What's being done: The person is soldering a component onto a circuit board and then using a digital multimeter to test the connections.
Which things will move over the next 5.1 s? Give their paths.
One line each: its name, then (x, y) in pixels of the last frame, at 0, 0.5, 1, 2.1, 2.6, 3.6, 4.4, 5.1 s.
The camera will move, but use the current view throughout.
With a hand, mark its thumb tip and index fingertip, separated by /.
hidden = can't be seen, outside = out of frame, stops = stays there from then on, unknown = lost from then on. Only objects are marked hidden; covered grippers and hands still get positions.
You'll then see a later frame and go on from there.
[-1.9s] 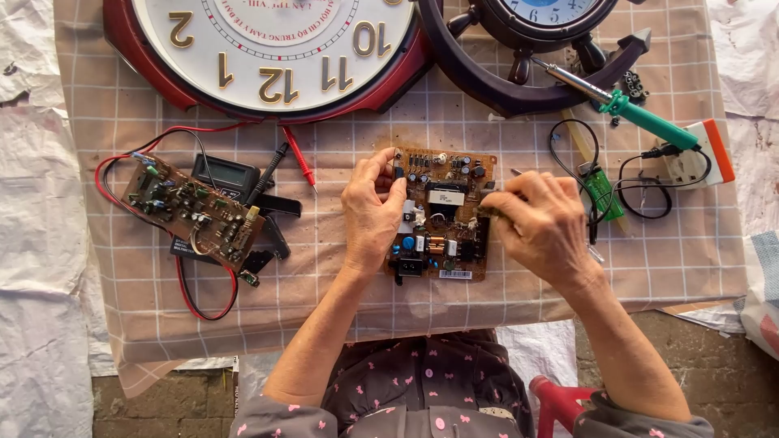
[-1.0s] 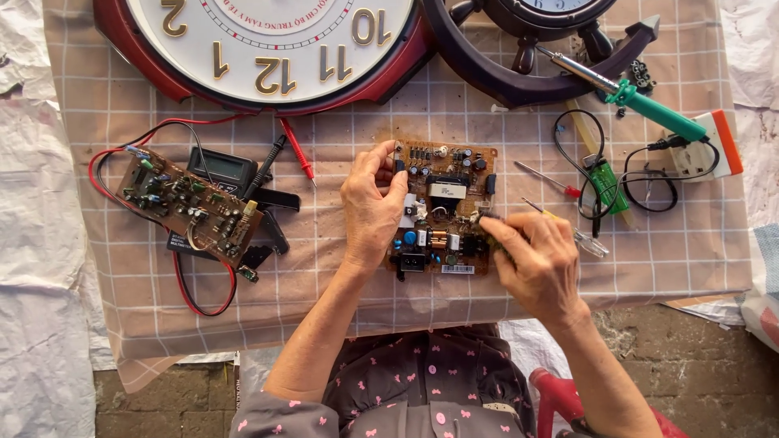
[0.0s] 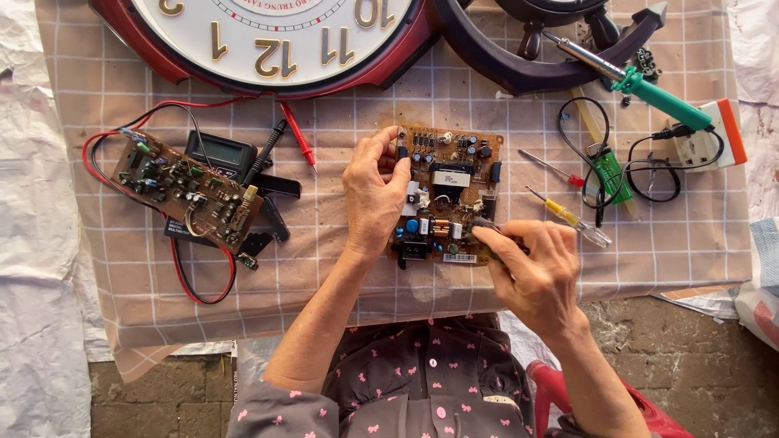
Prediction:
dark crumpled cleaning rag: (497, 235) (460, 223) (430, 217) (402, 178) (420, 253) (481, 267) (516, 235) (458, 272)
left hand: (406, 161)/(397, 129) (405, 160)/(395, 129) (404, 160)/(395, 130) (383, 144)/(394, 125) (403, 156)/(395, 127) stops
right hand: (497, 252)/(485, 236) (472, 238)/(452, 230) (452, 237)/(432, 229) (422, 198)/(404, 191) (425, 257)/(408, 258) (486, 276)/(465, 270) (515, 230)/(525, 201) (448, 270)/(449, 250)

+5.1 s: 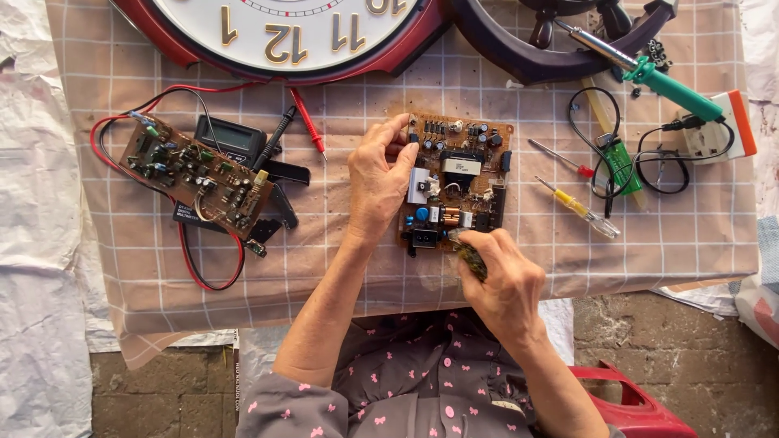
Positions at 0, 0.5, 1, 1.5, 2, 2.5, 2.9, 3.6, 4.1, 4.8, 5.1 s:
dark crumpled cleaning rag: (471, 259) (465, 248) (410, 222) (475, 199) (459, 222) (374, 161) (406, 141) (399, 215) (392, 223) (389, 193) (402, 202)
left hand: (415, 144)/(408, 115) (413, 142)/(408, 114) (408, 141)/(407, 113) (395, 141)/(404, 118) (434, 199)/(438, 163) (374, 165)/(370, 151) (395, 151)/(402, 130) (390, 226)/(401, 213) (373, 235)/(391, 216) (360, 211)/(394, 185) (384, 216)/(410, 203)
right hand: (461, 258)/(463, 237) (447, 249)/(448, 224) (414, 221)/(399, 206) (459, 207)/(458, 172) (467, 213)/(466, 203) (497, 235)/(507, 215) (486, 239)/(498, 216) (485, 239)/(494, 215) (488, 237)/(497, 214) stops

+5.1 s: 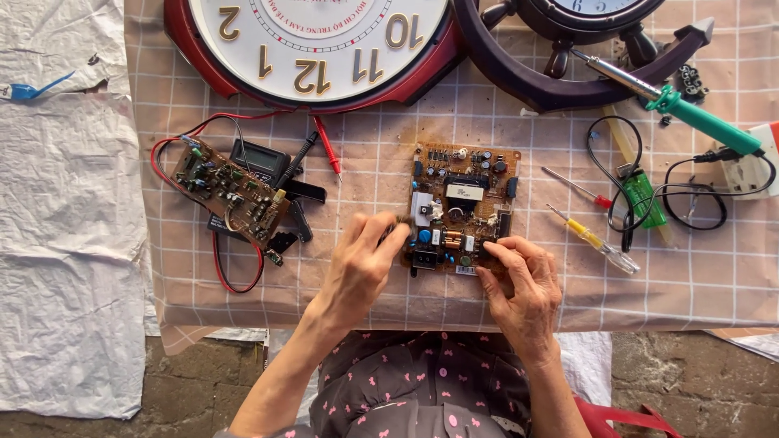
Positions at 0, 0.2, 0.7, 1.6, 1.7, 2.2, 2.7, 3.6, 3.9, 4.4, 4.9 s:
dark crumpled cleaning rag: (397, 227) (390, 243) (412, 233) (397, 266) (395, 286) (483, 330) (547, 293) (518, 251) (505, 264) (538, 212) (532, 195)
left hand: (381, 239)/(403, 229) (375, 256)/(396, 245) (402, 243)/(416, 242) (385, 281)/(397, 268) (376, 296)/(399, 283) (473, 349)/(472, 315) (428, 300)/(422, 282) (421, 280)/(395, 234) (420, 277)/(394, 233) (415, 282)/(393, 236) (405, 280)/(393, 236)
right hand: (479, 264)/(488, 243) (479, 263)/(489, 243) (478, 262)/(487, 243) (481, 263)/(488, 243) (483, 267)/(494, 247) (477, 337)/(490, 328) (524, 288)/(540, 278) (510, 260)/(490, 244) (494, 272)/(477, 269) (542, 211)/(527, 197) (537, 195)/(521, 180)

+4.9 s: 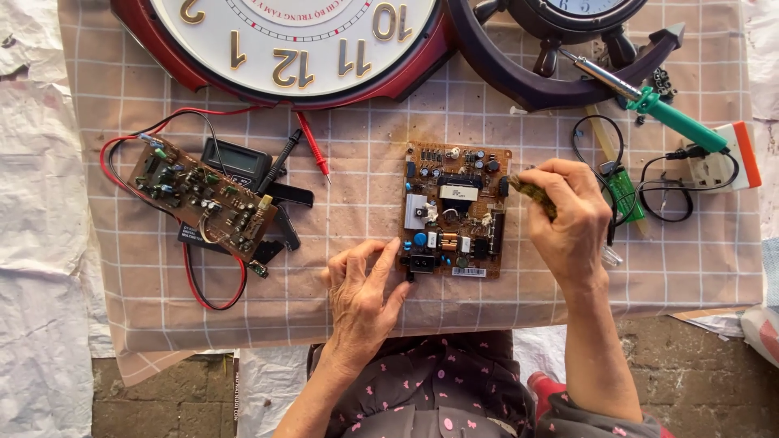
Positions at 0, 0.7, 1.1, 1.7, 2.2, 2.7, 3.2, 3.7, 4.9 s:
dark crumpled cleaning rag: (534, 195) (532, 169) (527, 171) (487, 190) (482, 192) (476, 206) (408, 276) (483, 270) (581, 129)
right hand: (538, 194)/(524, 180) (537, 166)/(522, 155) (533, 164)/(519, 155) (503, 190)/(480, 186) (498, 195)/(477, 192) (487, 205)/(466, 202) (417, 277)/(398, 268) (493, 278)/(485, 268) (629, 123)/(687, 111)

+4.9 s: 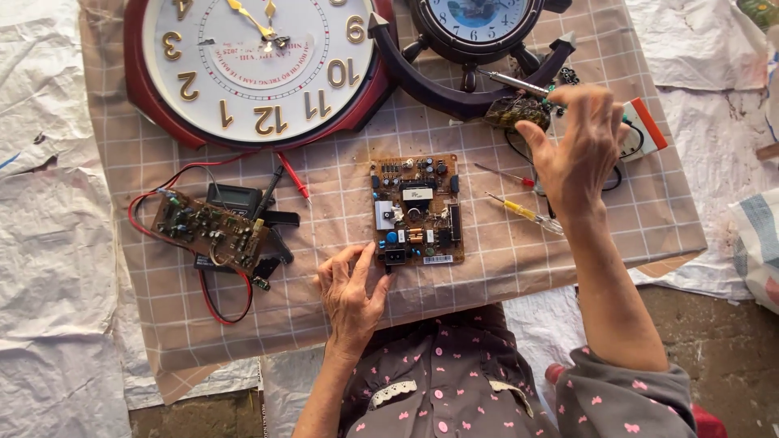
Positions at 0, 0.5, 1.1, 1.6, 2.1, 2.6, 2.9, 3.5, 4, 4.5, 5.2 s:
screwdriver with red and clear handle: (525, 181) (497, 202) (455, 233) (430, 205) (425, 204) (421, 203) (418, 207) (411, 206) (413, 203) (411, 204) (403, 202)
left hand: (388, 277)/(373, 246) (388, 273)/(371, 242) (377, 261)/(357, 234) (393, 261)/(364, 227) (388, 258)/(360, 227) (388, 259)/(361, 227) stops
right hand: (516, 115)/(555, 99) (513, 161)/(519, 162) (455, 240)/(457, 230) (430, 205)/(435, 200) (424, 202)/(428, 199) (419, 202)/(423, 198) (420, 209)/(417, 200) (413, 208)/(416, 203) (417, 203)/(423, 198) (406, 210)/(413, 192) (392, 214)/(414, 194)

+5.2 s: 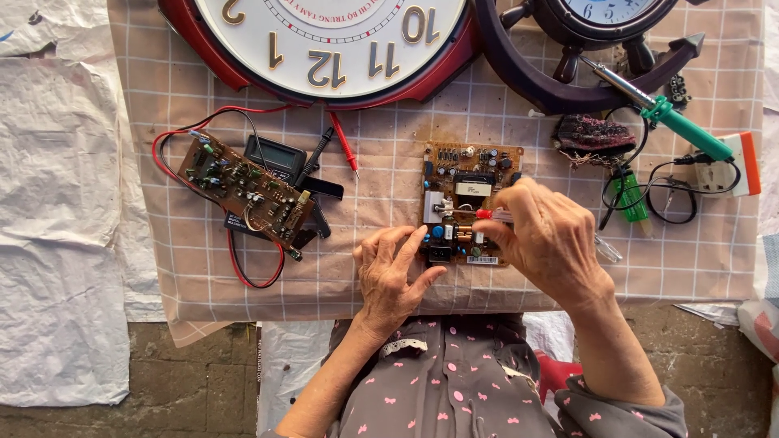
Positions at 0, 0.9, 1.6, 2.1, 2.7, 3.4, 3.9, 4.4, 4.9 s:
right hand: (472, 229)/(499, 208) (489, 229)/(497, 225) (490, 227)/(502, 221) (480, 231)/(494, 203) (487, 221)/(486, 216) (484, 234)/(496, 205) (476, 216)/(480, 198) (503, 213)/(522, 204) (522, 223)/(527, 200)

